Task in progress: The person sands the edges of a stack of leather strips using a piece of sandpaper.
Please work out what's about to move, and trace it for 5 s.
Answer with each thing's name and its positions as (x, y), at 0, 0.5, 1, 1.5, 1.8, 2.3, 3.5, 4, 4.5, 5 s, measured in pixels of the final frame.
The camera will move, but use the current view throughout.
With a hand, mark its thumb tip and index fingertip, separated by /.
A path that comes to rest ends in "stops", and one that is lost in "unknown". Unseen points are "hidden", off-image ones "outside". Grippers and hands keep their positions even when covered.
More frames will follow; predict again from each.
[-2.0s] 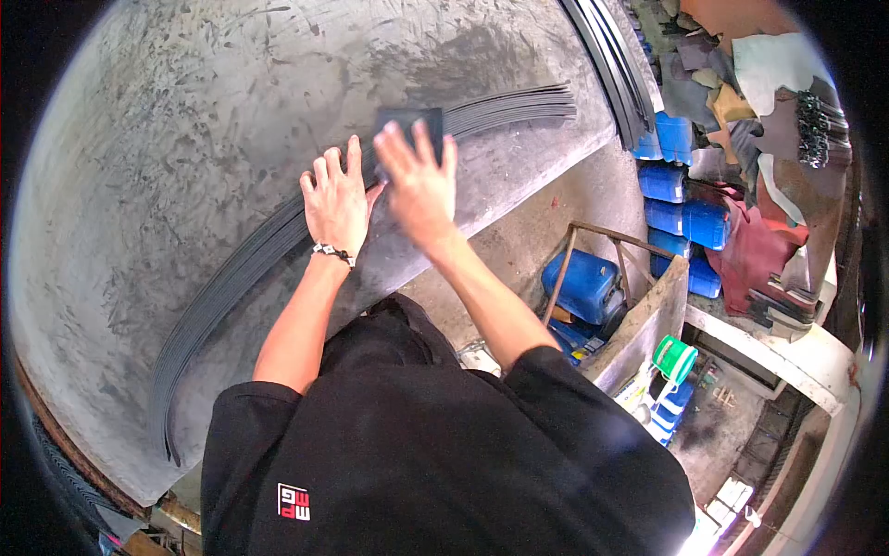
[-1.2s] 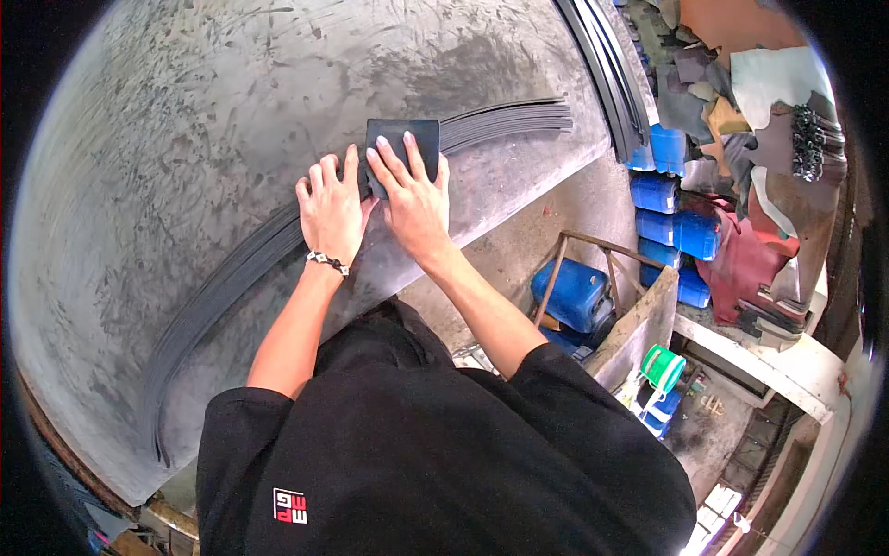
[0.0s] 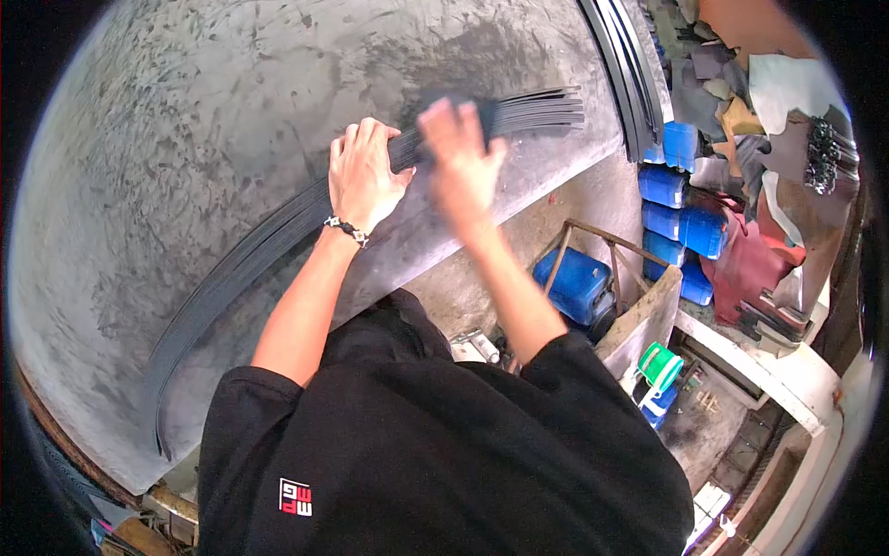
dark square piece of sandpaper: (461, 125) (464, 118) (546, 108) (528, 119) (461, 128) (378, 151) (385, 158) (441, 135) (329, 184) (283, 222)
stack of long dark leather strips: (325, 199) (325, 197) (320, 201) (290, 221) (287, 226) (277, 235) (255, 249) (256, 250) (244, 264) (243, 264)
left hand: (407, 170)/(394, 134) (403, 168)/(395, 133) (401, 179)/(383, 132) (343, 210)/(294, 164) (340, 211)/(296, 167) (326, 191)/(317, 178) (287, 252)/(260, 219) (287, 249)/(258, 221) (286, 250)/(257, 223) (281, 247)/(246, 208)
right hand: (441, 159)/(426, 120) (458, 156)/(438, 121) (520, 128)/(523, 93) (493, 135)/(499, 98) (448, 157)/(433, 122) (367, 195)/(341, 158) (383, 202)/(354, 171) (394, 171)/(378, 131) (320, 221)/(293, 187) (289, 259)/(252, 236)

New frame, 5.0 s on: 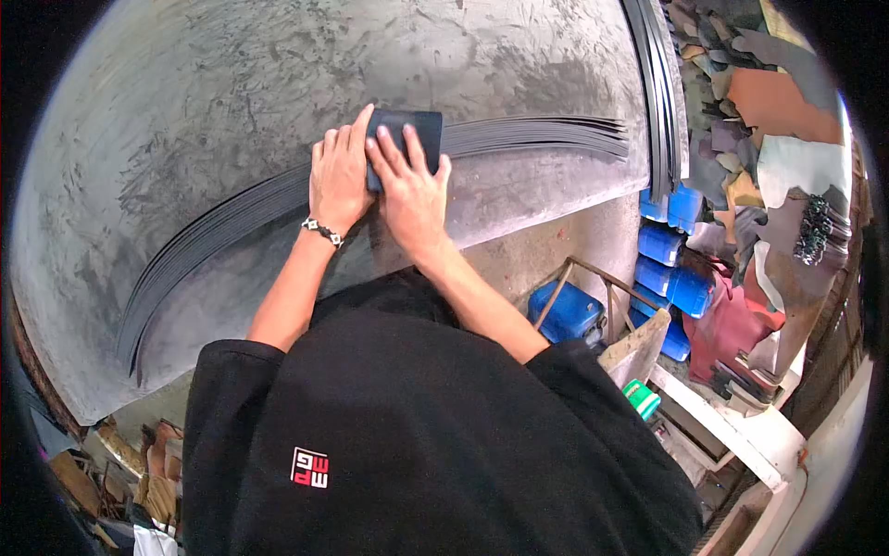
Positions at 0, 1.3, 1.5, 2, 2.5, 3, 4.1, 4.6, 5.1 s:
dark square piece of sandpaper: (404, 143) (544, 138) (518, 142) (456, 145) (384, 148) (285, 173) (464, 138) (373, 150) (386, 156)
stack of long dark leather strips: (339, 171) (292, 187) (284, 191) (271, 197) (236, 216) (238, 217) (224, 223) stops
left hand: (382, 170)/(370, 120) (303, 212)/(266, 166) (274, 221)/(248, 180) (277, 218)/(253, 186) (276, 222)/(252, 187) (275, 218)/(254, 185) (232, 247)/(209, 199) (225, 250)/(204, 217) (223, 249)/(204, 216)
right hand: (390, 181)/(372, 143) (514, 146)/(522, 123) (486, 151)/(497, 129) (424, 151)/(431, 119) (354, 161)/(356, 130) (274, 214)/(256, 187) (435, 154)/(438, 124) (340, 172)/(334, 142) (359, 173)/(357, 140)

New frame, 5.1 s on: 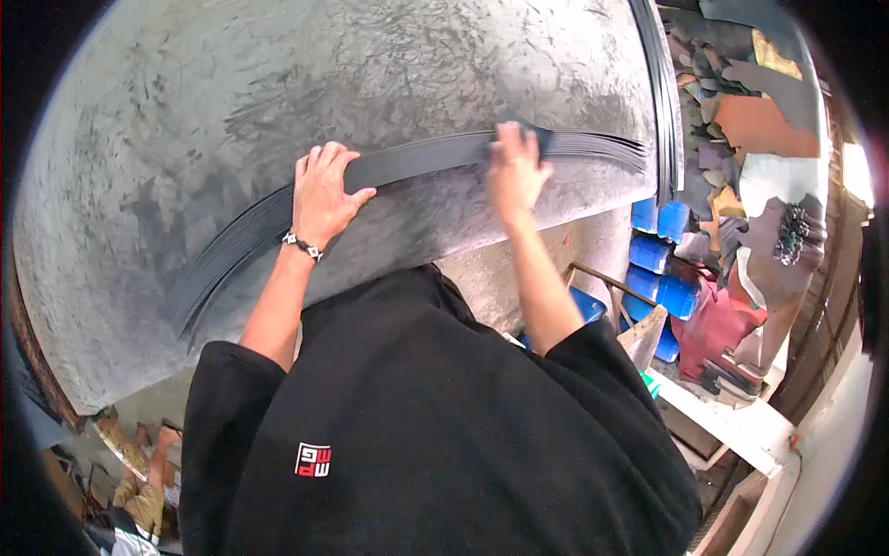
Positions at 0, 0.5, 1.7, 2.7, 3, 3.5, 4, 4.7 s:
dark square piece of sandpaper: (521, 145) (521, 153) (643, 176) (574, 150) (551, 145) (539, 158) (559, 149) (596, 151)
stack of long dark leather strips: (375, 168) (426, 156) (539, 143) (504, 143) (495, 146) stops
left hand: (367, 192)/(356, 155) (382, 190)/(368, 141) (587, 180)/(597, 141) (521, 158)/(514, 115) (515, 157)/(511, 116) (511, 158)/(509, 117) (514, 155)/(513, 113) (518, 155)/(514, 113)
right hand: (494, 154)/(499, 128) (495, 165)/(503, 142) (627, 170)/(637, 160) (560, 171)/(561, 145) (533, 167)/(538, 140) (525, 183)/(526, 156) (543, 173)/(545, 148) (572, 155)/(579, 141)

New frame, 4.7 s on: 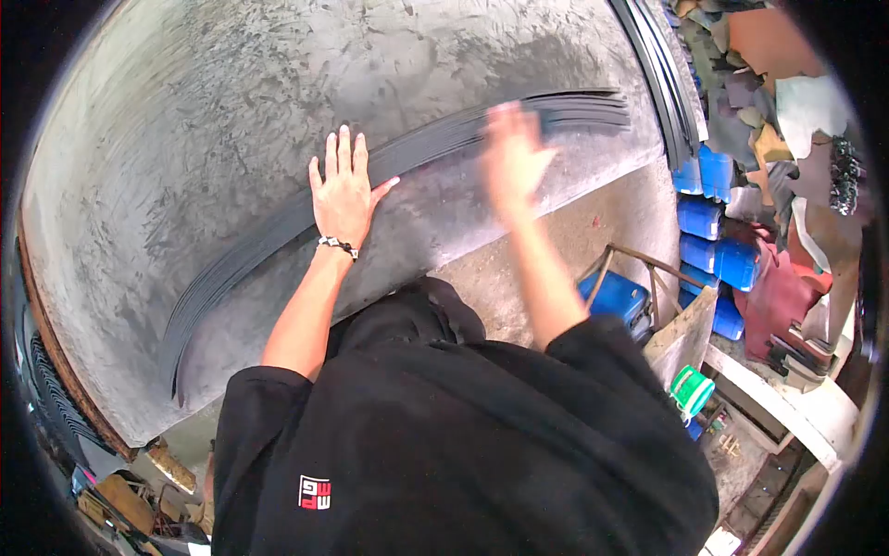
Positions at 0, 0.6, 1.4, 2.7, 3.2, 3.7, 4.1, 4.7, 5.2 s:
dark square piece of sandpaper: (514, 125) (407, 156) (489, 137) (592, 241) (582, 233) (584, 250) (660, 218) (656, 108) (622, 103)
stack of long dark leather strips: (347, 181) (316, 201) (293, 213) (474, 130) (377, 143) (506, 124) (508, 123) (499, 123) (382, 161)
left hand: (391, 176)/(359, 132) (390, 188)/(354, 133) (297, 234)/(242, 203) (560, 151)/(560, 102) (265, 228)/(231, 252) (595, 131)/(588, 80) (584, 121)/(586, 91) (586, 118)/(588, 85) (583, 125)/(580, 88)
right hand: (478, 145)/(485, 120) (400, 189)/(387, 163) (465, 159)/(468, 125) (594, 240)/(591, 240) (585, 231)/(579, 237) (584, 247)/(580, 250) (652, 220)/(658, 215) (659, 113)/(651, 104) (605, 112)/(611, 93)

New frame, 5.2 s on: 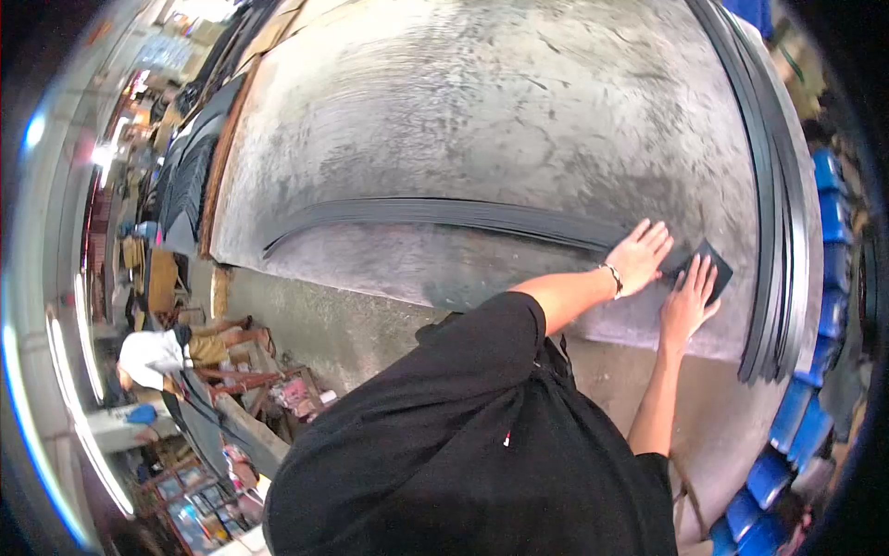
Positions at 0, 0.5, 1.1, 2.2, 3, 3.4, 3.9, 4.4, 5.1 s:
dark square piece of sandpaper: (706, 271) (712, 274) (630, 256) (679, 274) (635, 250) (625, 250) (626, 256) (705, 300) (704, 293)
stack of long dark leather strips: (472, 214) (480, 216) (513, 219) (522, 219) (525, 218) (520, 218) (527, 219) stops
left hand: (658, 278)/(668, 239) (559, 246)/(572, 210) (601, 254)/(606, 215) (601, 251)/(609, 220) stops
right hand: (683, 274)/(699, 256) (688, 275)/(702, 260) (607, 273)/(611, 241) (651, 267)/(670, 249) (608, 262)/(622, 236) (598, 264)/(606, 236) (598, 271)/(609, 244) (677, 295)/(692, 274) (679, 293)/(692, 274)

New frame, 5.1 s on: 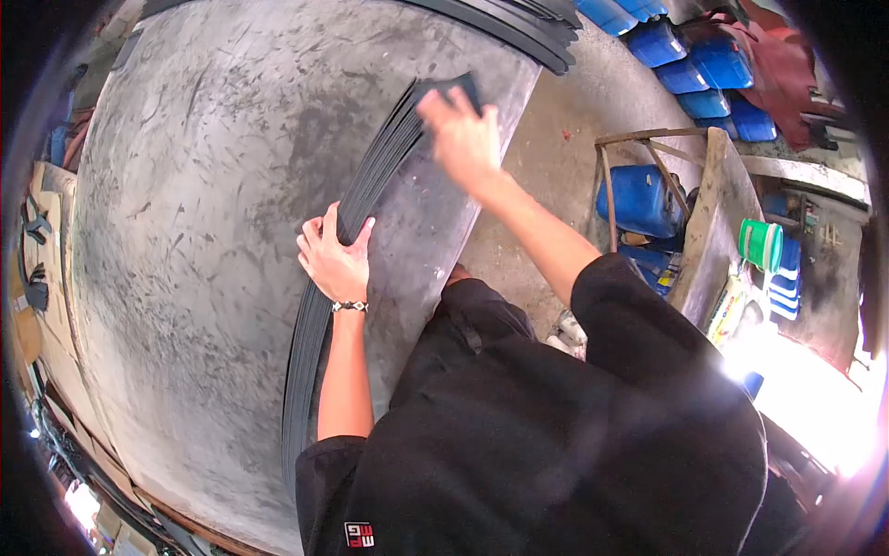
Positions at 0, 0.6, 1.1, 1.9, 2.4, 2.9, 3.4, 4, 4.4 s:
dark square piece of sandpaper: (447, 101) (372, 203) (485, 84) (476, 94) (412, 123) (448, 82) (422, 106) (471, 48) (399, 117)
stack of long dark leather strips: (315, 309) (313, 315) (315, 309) (332, 266) (335, 260) (335, 260) (334, 260) (332, 261) (329, 267)
left hand: (369, 223)/(334, 204) (365, 225)/(334, 207) (365, 224)/(334, 205) (408, 150)/(377, 128) (403, 153)/(375, 132) stops
right hand: (438, 135)/(420, 111) (384, 244)/(359, 226) (471, 108)/(459, 88) (453, 113)/(451, 91) (409, 164)/(389, 139) (439, 116)/(420, 92) (423, 142)/(403, 120) (453, 75)/(441, 51) (404, 148)/(383, 127)

